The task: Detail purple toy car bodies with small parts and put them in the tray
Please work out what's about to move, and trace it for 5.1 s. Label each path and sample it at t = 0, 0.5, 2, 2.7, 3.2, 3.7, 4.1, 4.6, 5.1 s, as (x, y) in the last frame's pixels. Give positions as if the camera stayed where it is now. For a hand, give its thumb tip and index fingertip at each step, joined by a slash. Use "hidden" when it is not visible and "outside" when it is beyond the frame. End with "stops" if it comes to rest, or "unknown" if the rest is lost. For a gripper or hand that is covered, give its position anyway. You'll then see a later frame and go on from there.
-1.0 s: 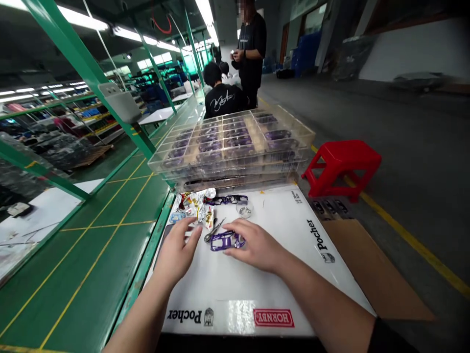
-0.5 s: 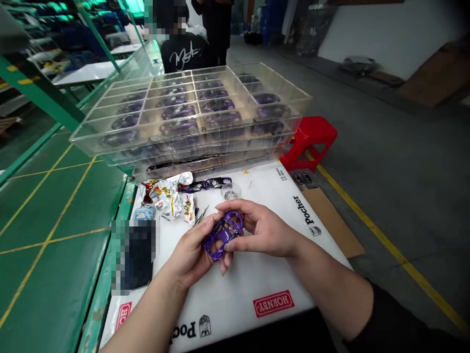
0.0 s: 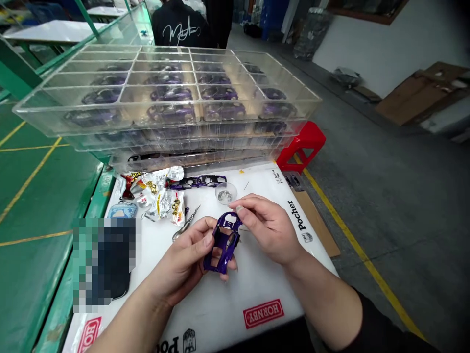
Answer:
purple toy car body: (223, 242) (229, 243) (224, 231) (227, 236) (230, 238) (220, 236) (216, 237) (216, 239) (232, 243)
left hand: (218, 236)/(224, 234) (225, 246)/(232, 233) (221, 231)/(220, 222) (222, 233)/(223, 224) (222, 237)/(224, 228) (217, 239)/(217, 225) (213, 239)/(214, 225) (210, 232)/(210, 225) (235, 241)/(232, 236)
right hand: (237, 210)/(228, 210) (239, 212)/(230, 213) (226, 220)/(225, 218) (228, 216)/(225, 221) (229, 214)/(226, 220) (225, 230)/(223, 222) (226, 231)/(220, 224) (231, 228)/(222, 219) (248, 184)/(247, 180)

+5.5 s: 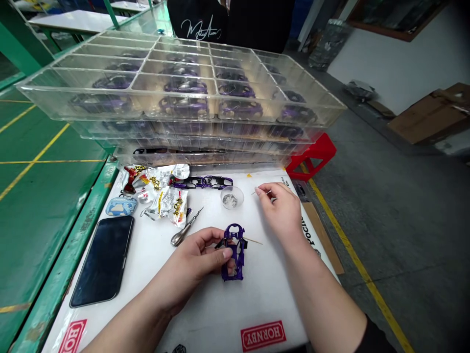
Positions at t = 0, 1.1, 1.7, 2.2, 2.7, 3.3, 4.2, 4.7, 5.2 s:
purple toy car body: (234, 252) (230, 246) stops
thin wooden toothpick: (257, 193) (240, 200) (240, 198) (246, 198) (226, 225) (219, 232) stops
left hand: (238, 250)/(234, 245) (236, 246)/(229, 238) (235, 246)/(228, 238) (236, 247)/(230, 237) (236, 246)/(230, 237) (237, 248)/(226, 238) stops
right hand: (259, 190)/(257, 192) (241, 198)/(242, 202) (247, 194)/(248, 198) (257, 189)/(258, 195) (239, 219)/(242, 222) (236, 224)/(239, 231) (235, 224)/(237, 230) stops

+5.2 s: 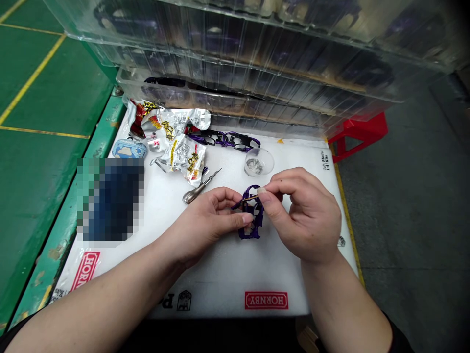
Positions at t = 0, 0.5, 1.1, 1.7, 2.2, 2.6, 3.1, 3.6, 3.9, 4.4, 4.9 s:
thin wooden toothpick: (253, 197) (253, 197) (253, 197) (276, 166) (268, 162) (267, 163) (269, 163) (276, 161) (280, 166) (267, 185) (264, 186)
left hand: (260, 218)/(245, 206) (260, 218)/(245, 206) (261, 218)/(246, 206) (261, 216)/(243, 202) (260, 216)/(243, 202) (261, 216)/(243, 202) (258, 210)/(241, 201) (256, 209)/(240, 200) stops
right hand: (263, 192)/(263, 197) (262, 193)/(263, 198) (263, 192)/(263, 197) (288, 163)/(287, 166) (271, 161)/(270, 167) (271, 161)/(269, 167) (279, 156)/(278, 162) (290, 151)/(288, 159) (293, 155)/(291, 162) (275, 175)/(279, 185) (272, 177)/(275, 186)

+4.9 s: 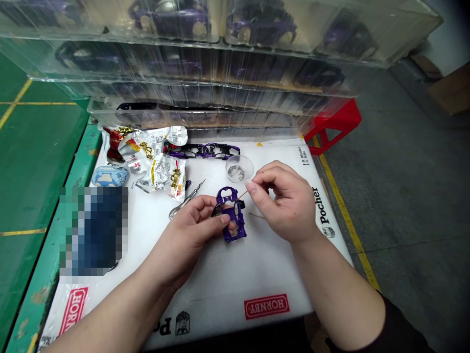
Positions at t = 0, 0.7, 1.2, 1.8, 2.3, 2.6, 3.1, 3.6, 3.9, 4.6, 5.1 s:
purple toy car body: (231, 215) (230, 215) (230, 215) (232, 216) (234, 217) (235, 219) (243, 235) (241, 230) (243, 228) (251, 226) (220, 195)
thin wooden toothpick: (243, 194) (242, 194) (243, 194) (261, 162) (265, 162) (259, 169) (261, 166) stops
left hand: (236, 216)/(224, 208) (236, 216)/(225, 209) (236, 217)/(225, 209) (237, 217)/(225, 210) (238, 219)/(226, 209) (240, 221)/(226, 209) (246, 239)/(232, 215) (243, 228)/(230, 210) (244, 231)/(231, 208) (251, 238)/(245, 215) (230, 207)/(213, 195)
right hand: (250, 184)/(253, 192) (249, 183)/(252, 193) (249, 184)/(252, 192) (269, 158)/(267, 162) (269, 158)/(268, 163) (261, 164)/(259, 168) (241, 203)/(237, 204) (242, 197)/(241, 205) (245, 194)/(242, 202) (254, 190)/(242, 195) (259, 215)/(254, 219)

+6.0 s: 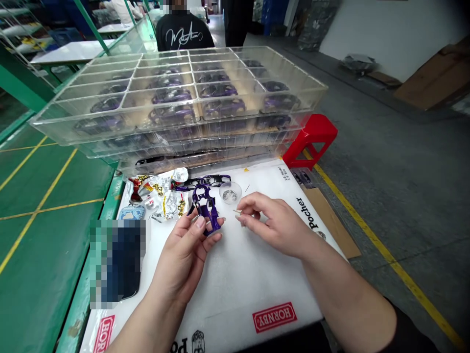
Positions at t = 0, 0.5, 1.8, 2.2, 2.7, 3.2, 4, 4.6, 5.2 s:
purple toy car body: (206, 211) (226, 222) (233, 228) (235, 230) (236, 230) (237, 230) (236, 232) (239, 239) (239, 244)
left hand: (210, 217)/(203, 210) (228, 228)/(228, 217) (236, 235)/(233, 222) (237, 236)/(235, 224) (238, 236)/(236, 224) (238, 233)/(238, 222) (229, 225)/(236, 224) (234, 234)/(237, 229) (238, 242)/(235, 239)
right hand: (240, 216)/(240, 213) (244, 211)/(236, 199) (239, 217)/(227, 216) (238, 213)/(235, 216) (236, 214)/(235, 217) (237, 211)/(234, 214) (237, 212)/(234, 213) (238, 215)/(236, 217) (235, 221)/(234, 222)

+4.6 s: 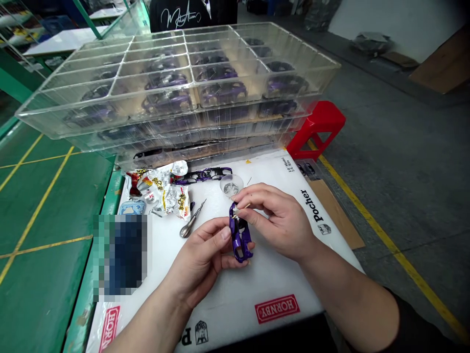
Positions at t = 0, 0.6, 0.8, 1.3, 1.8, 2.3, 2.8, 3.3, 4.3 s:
purple toy car body: (240, 233) (240, 239) (241, 240) (239, 239) (237, 239) (239, 233) (229, 223) (222, 222) (231, 230)
thin wooden toothpick: (242, 208) (238, 214) (238, 214) (239, 215) (237, 217) (239, 212) (242, 215) (245, 205) (247, 211)
left hand: (235, 229)/(239, 223) (240, 237)/(236, 234) (241, 236)/(236, 234) (242, 237)/(235, 235) (240, 239)/(231, 237) (244, 245)/(237, 227) (235, 235)/(223, 219) (231, 240)/(216, 219) (233, 252)/(224, 226)
right hand: (239, 209)/(237, 212) (236, 215)/(235, 217) (236, 216)/(235, 217) (236, 218)/(235, 218) (236, 219)/(233, 219) (238, 212)/(237, 212) (244, 218)/(246, 216) (247, 206)/(248, 206) (249, 214)/(252, 213)

